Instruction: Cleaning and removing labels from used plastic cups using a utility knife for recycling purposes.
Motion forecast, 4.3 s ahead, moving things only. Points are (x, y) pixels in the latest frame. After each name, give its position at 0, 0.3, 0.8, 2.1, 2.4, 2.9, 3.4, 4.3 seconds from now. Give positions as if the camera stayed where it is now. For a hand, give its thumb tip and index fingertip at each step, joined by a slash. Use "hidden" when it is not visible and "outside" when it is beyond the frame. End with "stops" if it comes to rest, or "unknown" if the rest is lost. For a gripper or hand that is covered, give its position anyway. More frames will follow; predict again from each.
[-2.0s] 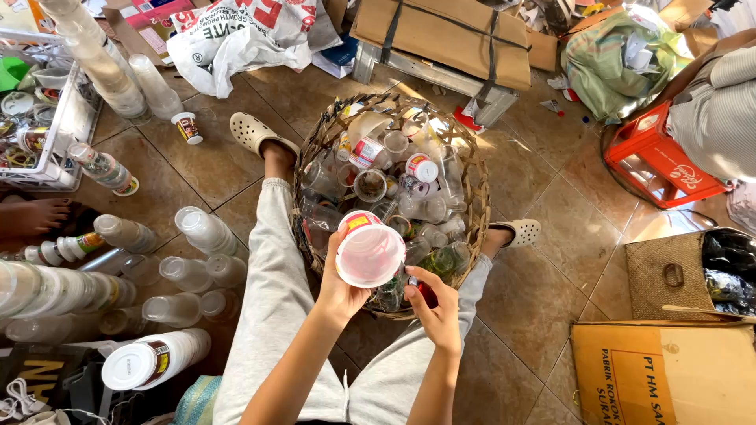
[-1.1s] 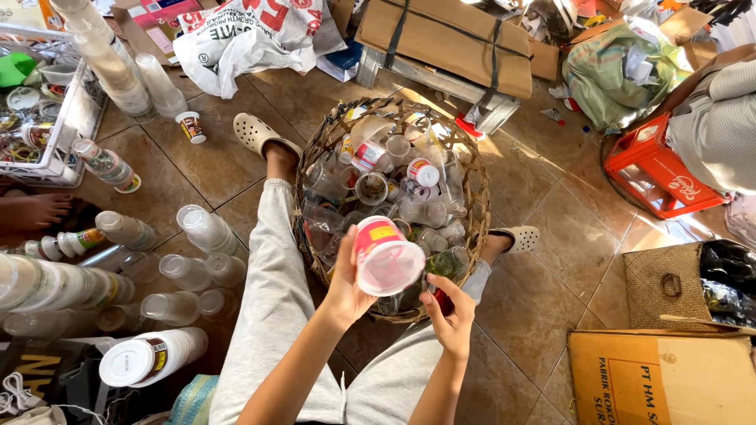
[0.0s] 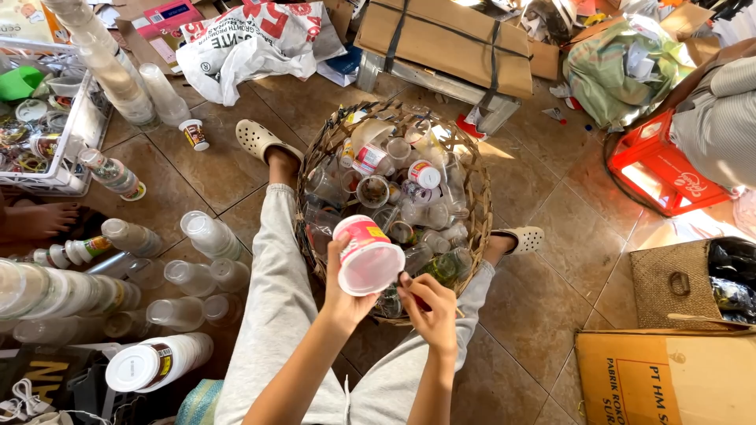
white plastic cup with pink label: (367, 255) (372, 260) (365, 255) (359, 255) (359, 243) (352, 252) stops
red utility knife: (418, 300) (412, 305) (406, 298) (401, 304) (407, 300) (399, 303) (392, 300) (391, 298)
left hand: (344, 237)/(374, 237) (350, 239)/(379, 240) (337, 237)/(366, 236) (332, 235)/(362, 235) (323, 232)/(359, 226) (312, 227)/(357, 224) (312, 235)/(346, 217) (320, 237)/(347, 226)
right hand: (399, 291)/(402, 287) (397, 301)/(404, 305) (388, 292)/(391, 283) (384, 303)/(390, 302) (388, 298)/(394, 297) (383, 303)/(390, 300) (374, 300)/(383, 298) (373, 288)/(373, 288)

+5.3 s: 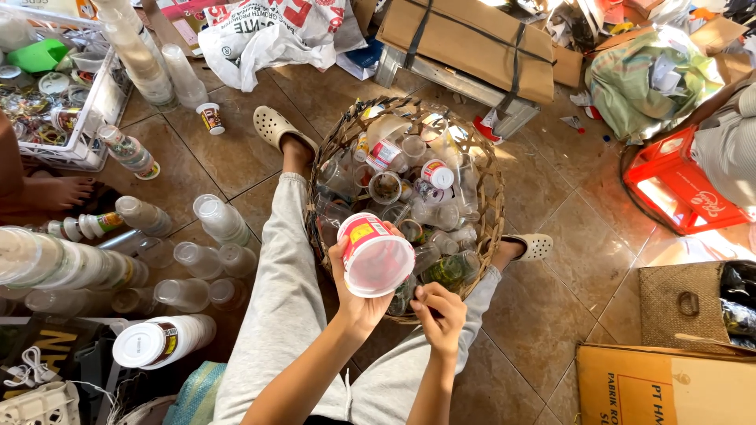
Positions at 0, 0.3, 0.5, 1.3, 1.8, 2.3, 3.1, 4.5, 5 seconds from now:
left hand: (345, 239)/(384, 225) (351, 241)/(388, 227) (353, 239)/(391, 226) (351, 241)/(385, 225) (355, 242)/(388, 226) (359, 245)/(393, 229) (358, 240)/(390, 228) stops
right hand: (411, 303)/(418, 300) (404, 296)/(410, 294) (405, 294)/(413, 294) (400, 289)/(404, 285) (402, 289)/(406, 286) (407, 289)/(411, 286) (405, 289)/(410, 281) (407, 290)/(410, 280) (407, 287)/(414, 285)

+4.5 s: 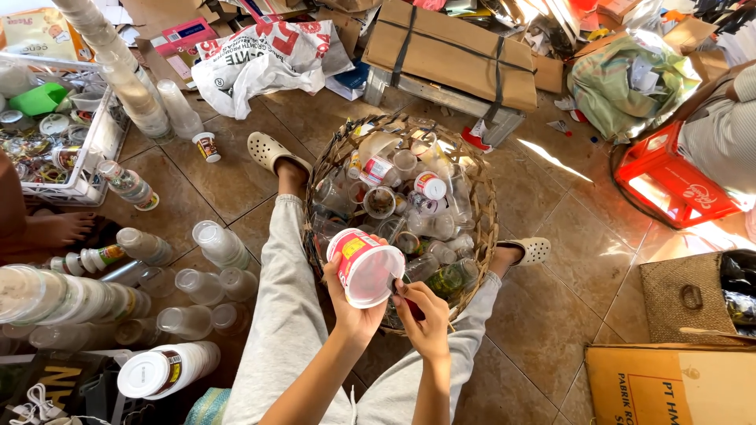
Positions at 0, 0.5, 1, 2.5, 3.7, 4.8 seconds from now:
red utility knife: (410, 305) (410, 303) (409, 291) (439, 324) stops
left hand: (337, 255)/(372, 240) (340, 252)/(375, 238) (338, 251)/(368, 239) (329, 242)/(354, 234) stops
right hand: (394, 299)/(396, 289) (394, 296)/(400, 293) (399, 289)/(404, 288) (458, 284)/(457, 255) (457, 285)/(456, 257) (445, 291)/(440, 269)

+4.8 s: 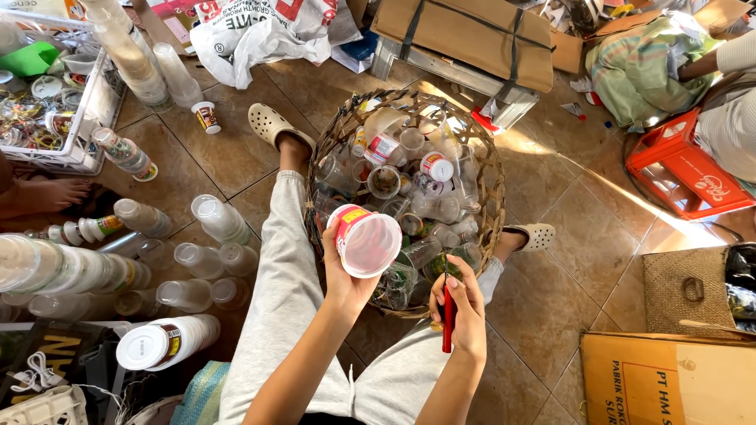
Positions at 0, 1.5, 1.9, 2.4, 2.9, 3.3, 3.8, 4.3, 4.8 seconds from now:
red utility knife: (449, 311) (424, 294) (420, 290) (420, 295) (400, 279) (409, 278) (424, 278) (426, 276) (445, 301)
left hand: (333, 222)/(364, 213) (344, 229)/(381, 217) (340, 229)/(375, 217) (340, 228)/(377, 215) (328, 226)/(355, 221) (329, 226)/(352, 224) (329, 219)/(354, 218) stops
right hand: (452, 280)/(448, 257) (406, 297)/(404, 281) (402, 288)/(403, 274) (399, 289)/(410, 269) (390, 271)/(389, 255) (403, 263)/(406, 248) (414, 275)/(412, 260) (423, 269)/(416, 258) (424, 274)/(426, 274)

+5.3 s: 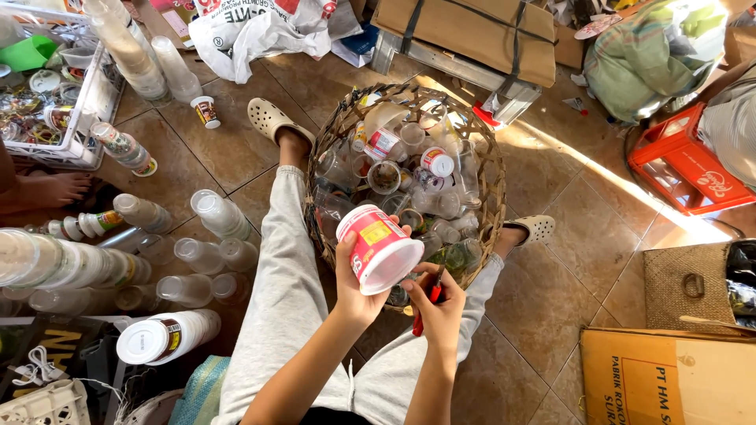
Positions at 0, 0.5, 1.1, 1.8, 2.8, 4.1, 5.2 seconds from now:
white plastic cup with pink label: (379, 249) (376, 245) (375, 242) (376, 242) (394, 230) (383, 234) (385, 236)
red utility knife: (429, 301) (428, 282) (417, 278) (437, 279) (417, 283) (405, 286) (402, 282)
left hand: (354, 233)/(383, 222) (357, 238)/(384, 216) (358, 235)/(382, 218) (353, 224)/(374, 222) (382, 232)/(382, 218) (388, 233)/(387, 225) (390, 233)/(388, 223)
right hand: (403, 282)/(415, 271) (409, 266)/(413, 259) (404, 266)/(413, 260) (423, 263)/(421, 262) (398, 277)/(405, 268) (391, 287)/(393, 272) (389, 287)/(396, 266)

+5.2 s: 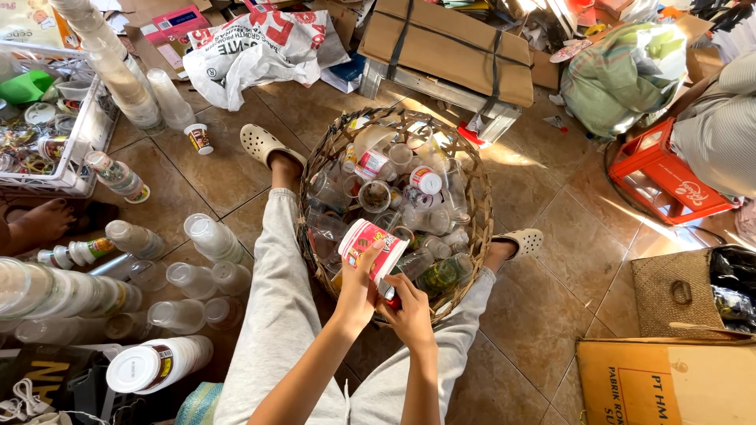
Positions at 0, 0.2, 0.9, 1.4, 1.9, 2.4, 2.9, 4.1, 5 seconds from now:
white plastic cup with pink label: (372, 251) (380, 257) (376, 252) (374, 252) (368, 253) (370, 254) (354, 241) (367, 246) (360, 243)
red utility knife: (391, 296) (398, 296) (402, 300) (393, 300) (386, 298) (386, 299) (401, 298) (408, 303) (394, 292)
left hand: (376, 248)/(375, 238) (388, 250)/(374, 246) (374, 248)/(381, 245) (375, 242)/(369, 246) (369, 238)/(366, 244) (363, 241)/(374, 246) (338, 229)/(357, 231) (354, 247)/(367, 241) (356, 240)/(351, 232)
right hand: (378, 302)/(385, 281) (386, 288)/(388, 281) (384, 302)/(384, 288) (386, 284)/(377, 292) (388, 288)/(372, 287) (386, 287)/(374, 287) (389, 273)/(393, 267) (382, 281)/(392, 274) (380, 279)/(379, 276)

